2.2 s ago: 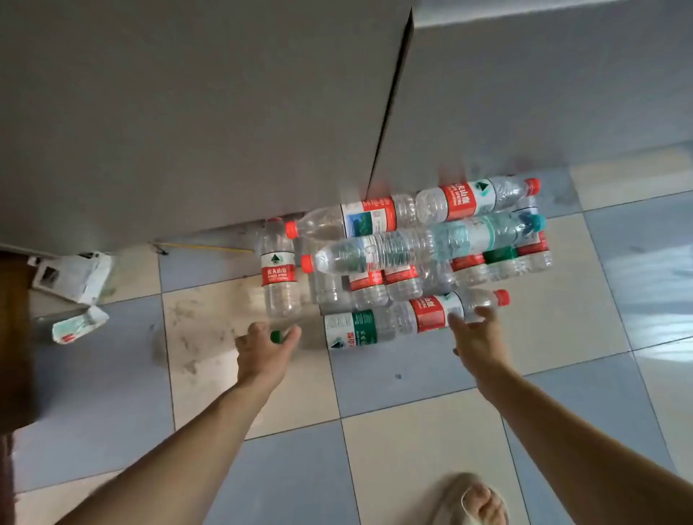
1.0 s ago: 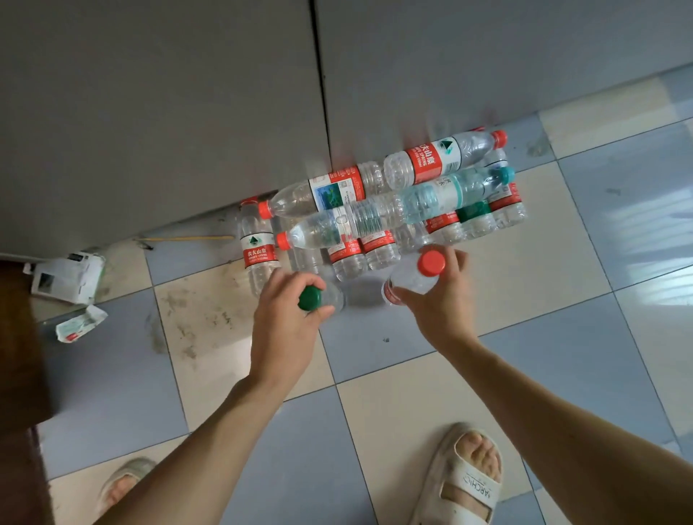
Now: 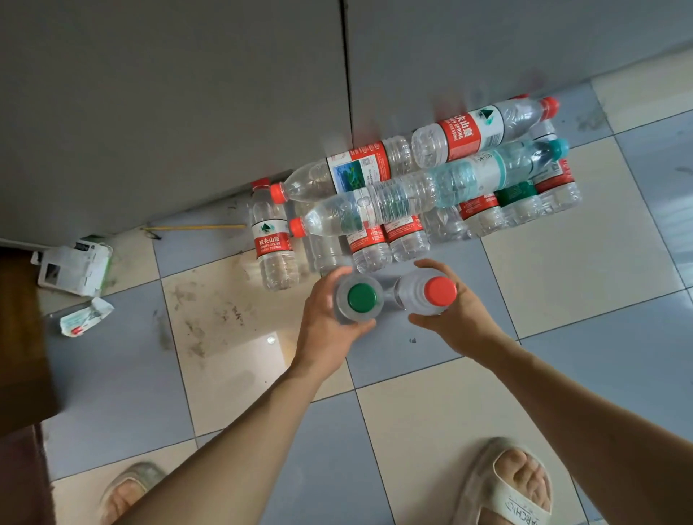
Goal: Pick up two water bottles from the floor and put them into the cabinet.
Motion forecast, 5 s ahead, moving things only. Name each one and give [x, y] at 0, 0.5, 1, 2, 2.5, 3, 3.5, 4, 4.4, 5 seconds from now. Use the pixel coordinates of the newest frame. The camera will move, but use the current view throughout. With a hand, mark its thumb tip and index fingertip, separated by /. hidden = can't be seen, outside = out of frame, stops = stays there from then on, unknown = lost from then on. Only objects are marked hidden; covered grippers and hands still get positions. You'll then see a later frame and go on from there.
green-capped, green-label bottle: [358, 298] [337, 305] hidden hidden hidden hidden hidden hidden hidden hidden
left hand: [374, 325]/[359, 275] [369, 348]/[329, 274] unknown
right hand: [411, 321]/[415, 269] [395, 349]/[415, 270] unknown

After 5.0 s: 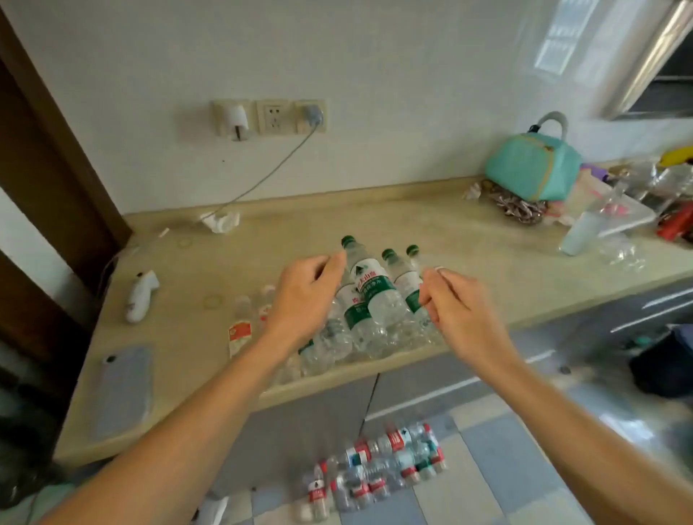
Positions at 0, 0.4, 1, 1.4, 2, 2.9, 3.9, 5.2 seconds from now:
red-capped unlabelled bottle: [366, 473] [366, 473] [366, 473] [366, 473] [364, 478] [413, 500] [405, 508] [318, 442]
teal water bottle: [409, 456] [409, 456] [409, 456] [409, 456] [411, 461] [441, 501] [438, 510] [402, 418]
left hand: [343, 250]/[334, 290] [362, 431]/[349, 457] [380, 477]/[370, 478] [370, 494]/[347, 484] [356, 470]/[339, 475] [418, 512]/[412, 474] [414, 519]/[404, 502] [348, 462]/[326, 446]
right hand: [427, 275]/[428, 310] [427, 448]/[415, 475] [443, 479]/[442, 481] [421, 484]/[426, 488] [408, 451]/[413, 458] [432, 508]/[445, 491] [427, 523]/[435, 504] [379, 451]/[388, 416]

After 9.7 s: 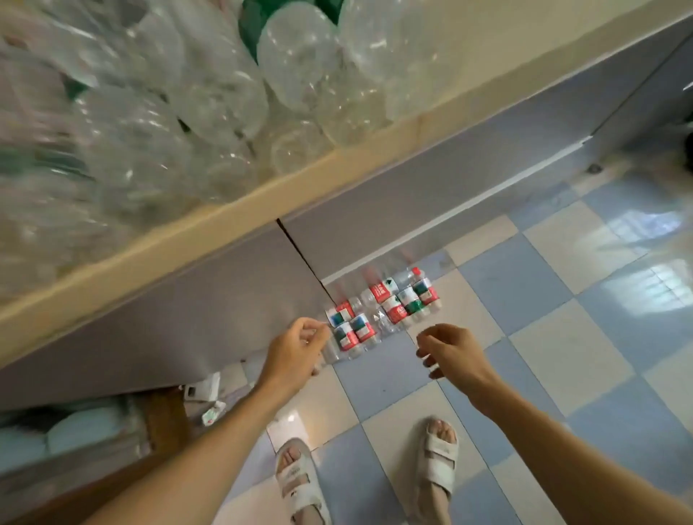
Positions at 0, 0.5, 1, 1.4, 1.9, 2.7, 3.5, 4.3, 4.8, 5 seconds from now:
red-capped picture-label bottle: [340, 314] [340, 314] [337, 317] [348, 332] [351, 340] [379, 361] [408, 356] [409, 355] [383, 350] [355, 346]
red-capped picture-label bottle: [388, 288] [388, 288] [385, 294] [401, 314] [398, 317] [428, 326] [451, 339] [445, 342] [429, 341] [414, 330]
left hand: [327, 325]/[326, 330] [361, 317]/[348, 310] [360, 327]/[346, 310] [353, 344]/[337, 327] [349, 354]/[341, 337] [389, 358]/[381, 365] [398, 338]/[411, 363] [420, 366]/[414, 346] [401, 358]/[386, 346] [380, 358]/[363, 344]
right hand: [422, 336]/[415, 340] [409, 334]/[410, 327] [378, 312]/[380, 287] [404, 322]/[417, 314] [396, 312]/[404, 318] [417, 335]/[429, 322] [442, 350]/[455, 334] [433, 351]/[445, 334] [418, 353]/[429, 331] [398, 349]/[410, 318]

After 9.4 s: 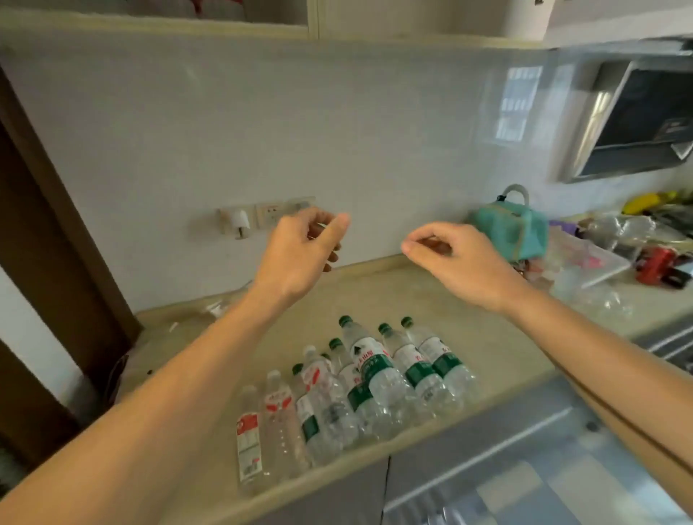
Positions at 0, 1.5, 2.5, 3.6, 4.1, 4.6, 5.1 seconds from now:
green-capped, green-label bottle: outside outside outside outside outside outside [464, 491]
red-capped picture-label bottle: outside outside outside outside outside outside [519, 492]
left hand: [345, 215]/[341, 231] outside outside outside outside outside [498, 507]/[457, 470]
right hand: [402, 244]/[400, 247] outside outside outside outside outside outside/[504, 495]

